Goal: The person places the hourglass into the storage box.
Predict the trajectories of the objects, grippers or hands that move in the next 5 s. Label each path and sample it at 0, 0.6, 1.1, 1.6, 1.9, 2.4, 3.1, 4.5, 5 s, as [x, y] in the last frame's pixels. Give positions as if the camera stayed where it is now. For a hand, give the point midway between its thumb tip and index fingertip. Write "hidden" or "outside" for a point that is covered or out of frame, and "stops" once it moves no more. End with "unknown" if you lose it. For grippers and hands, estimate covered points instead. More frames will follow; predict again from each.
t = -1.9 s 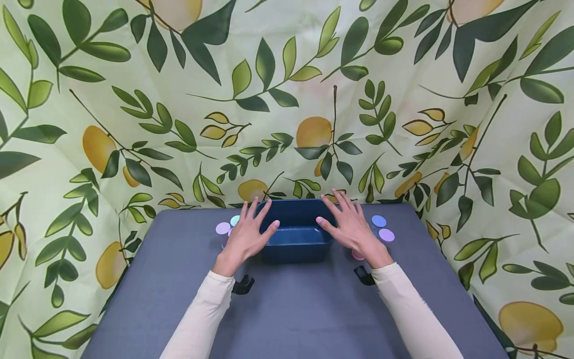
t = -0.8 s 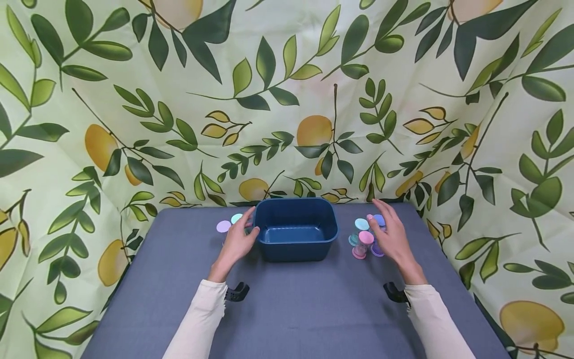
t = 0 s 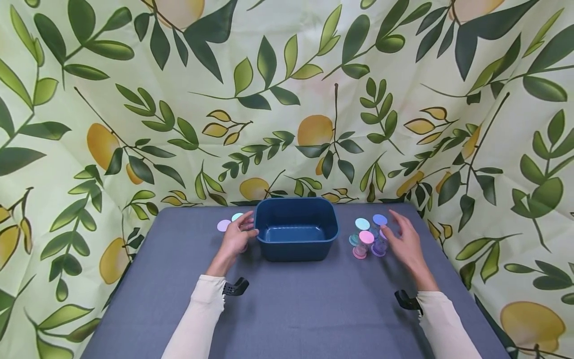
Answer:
purple hourglass: [381, 243] [381, 243] [382, 241] [384, 243] [386, 242] [386, 233] [373, 213] [302, 204] [290, 209]
right hand: [392, 219] [393, 230] [391, 234] [392, 235] [395, 233] [398, 224] [383, 204] [304, 195] [290, 201]

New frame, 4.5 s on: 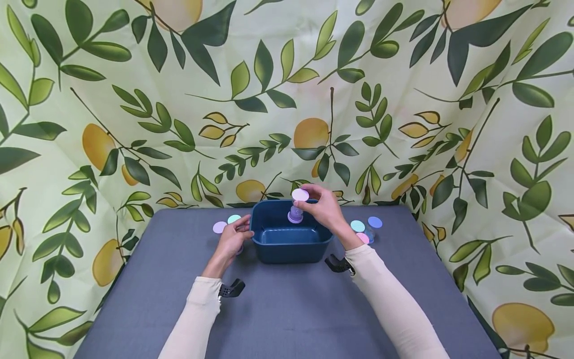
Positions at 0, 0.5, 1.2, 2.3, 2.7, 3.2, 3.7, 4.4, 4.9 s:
purple hourglass: [298, 205] [285, 211] [274, 217] [268, 225] stops
right hand: [300, 196] [286, 202] [274, 210] [268, 218] [267, 220] [268, 219] [277, 209] [324, 205] [355, 202]

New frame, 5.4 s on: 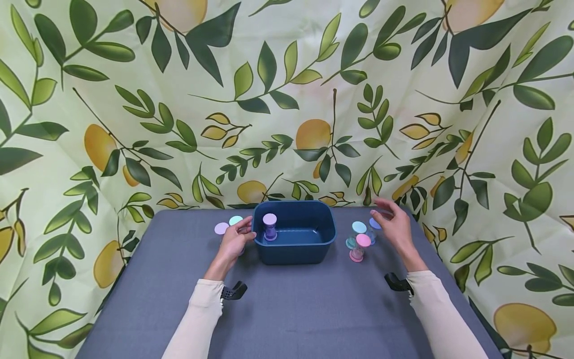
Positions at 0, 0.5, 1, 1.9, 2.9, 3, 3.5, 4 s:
blue hourglass: [372, 230] [372, 230] [372, 230] [374, 230] [380, 227] [381, 226] [383, 217] [375, 210]
right hand: [379, 207] [386, 214] [386, 219] [381, 224] [388, 219] [389, 218] [393, 210] [382, 201]

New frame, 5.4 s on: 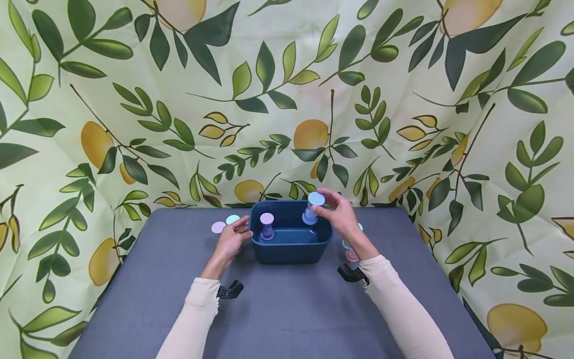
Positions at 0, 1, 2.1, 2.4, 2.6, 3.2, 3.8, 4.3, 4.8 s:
blue hourglass: [312, 208] [289, 214] [286, 221] [285, 223] stops
right hand: [317, 199] [290, 208] [286, 214] [287, 216] [287, 218] [285, 221] [293, 212] [317, 209] [344, 214]

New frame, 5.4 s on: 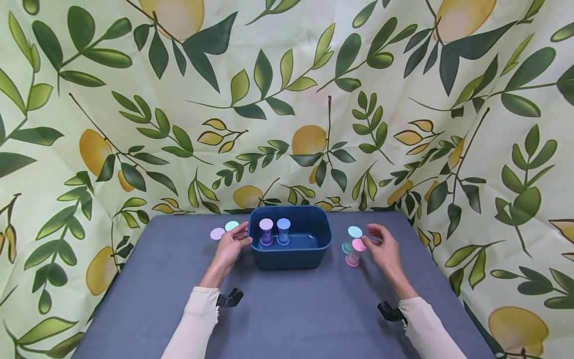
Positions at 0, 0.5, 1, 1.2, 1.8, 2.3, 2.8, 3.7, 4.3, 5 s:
pink hourglass: [355, 253] [355, 253] [356, 253] [355, 253] [358, 250] [355, 245] [348, 229] [312, 220] [304, 220] [303, 220]
right hand: [369, 233] [367, 243] [363, 247] [362, 248] [364, 243] [361, 237] [355, 220] [316, 212] [307, 213] [304, 214]

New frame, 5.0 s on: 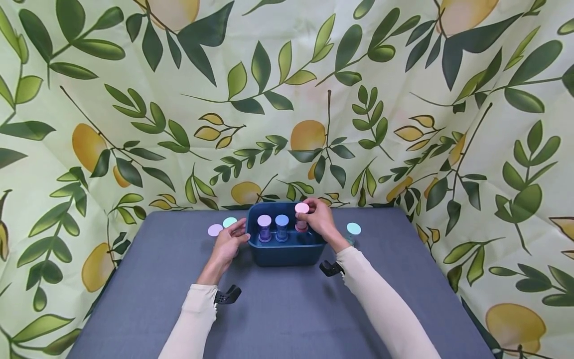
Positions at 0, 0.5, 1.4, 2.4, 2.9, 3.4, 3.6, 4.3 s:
pink hourglass: [301, 217] [298, 219] [297, 225] stops
right hand: [302, 211] [300, 213] [298, 219] [301, 214] [309, 210] [325, 208] [331, 209] [355, 213]

